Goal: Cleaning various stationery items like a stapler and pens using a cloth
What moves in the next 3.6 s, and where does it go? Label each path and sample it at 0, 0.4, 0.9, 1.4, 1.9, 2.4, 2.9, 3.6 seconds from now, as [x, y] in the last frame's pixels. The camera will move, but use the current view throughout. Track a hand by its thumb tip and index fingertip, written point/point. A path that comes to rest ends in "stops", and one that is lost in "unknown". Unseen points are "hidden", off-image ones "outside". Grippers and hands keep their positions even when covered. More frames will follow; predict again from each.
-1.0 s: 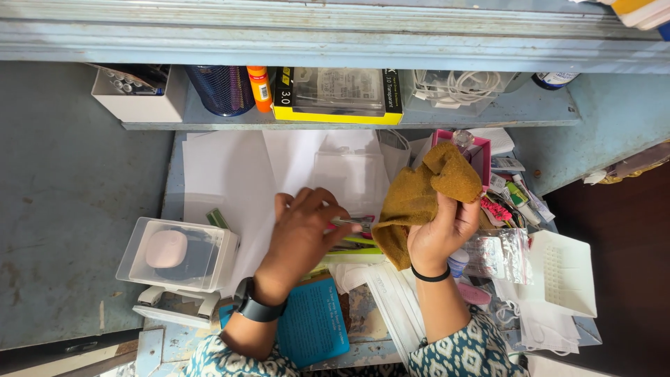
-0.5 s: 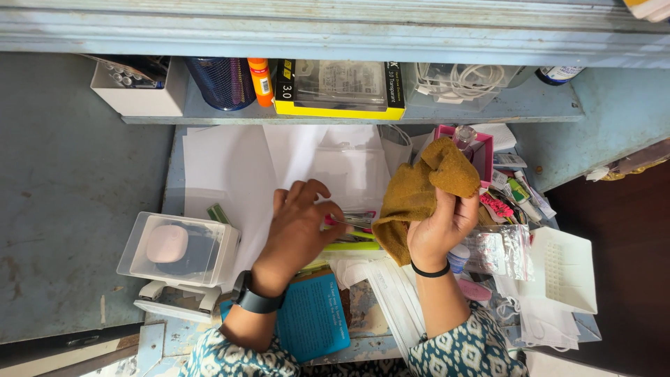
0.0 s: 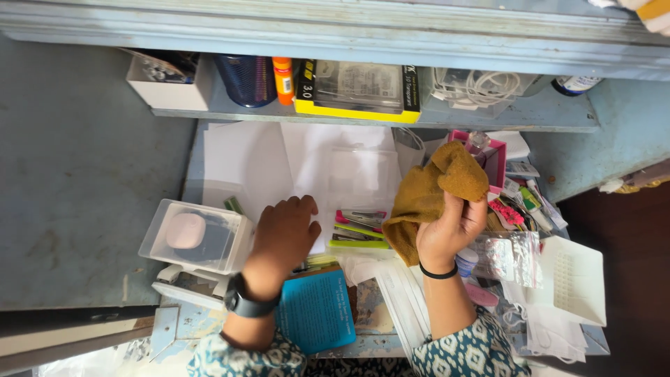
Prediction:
clear plastic box with pink case inside: [196, 237] [196, 237] [196, 237] [196, 237] [216, 207] [227, 186] [224, 180] [224, 180]
small green stationery item: [233, 206] [233, 206] [233, 206] [233, 206] [237, 214] [241, 222] [245, 229] [266, 237]
left hand: [315, 226]/[311, 216] [243, 270]/[216, 273] [215, 303]/[180, 290] [242, 261]/[203, 233] [251, 224]/[230, 200] [230, 230]/[212, 213] [257, 238]/[242, 235] [261, 255]/[258, 244]
right hand: [457, 183]/[462, 176] [448, 186]/[460, 174] [443, 188]/[458, 176] [440, 188]/[453, 177] [441, 186]/[447, 179] [441, 184]/[442, 181] [436, 186]/[441, 178] [434, 188]/[441, 178]

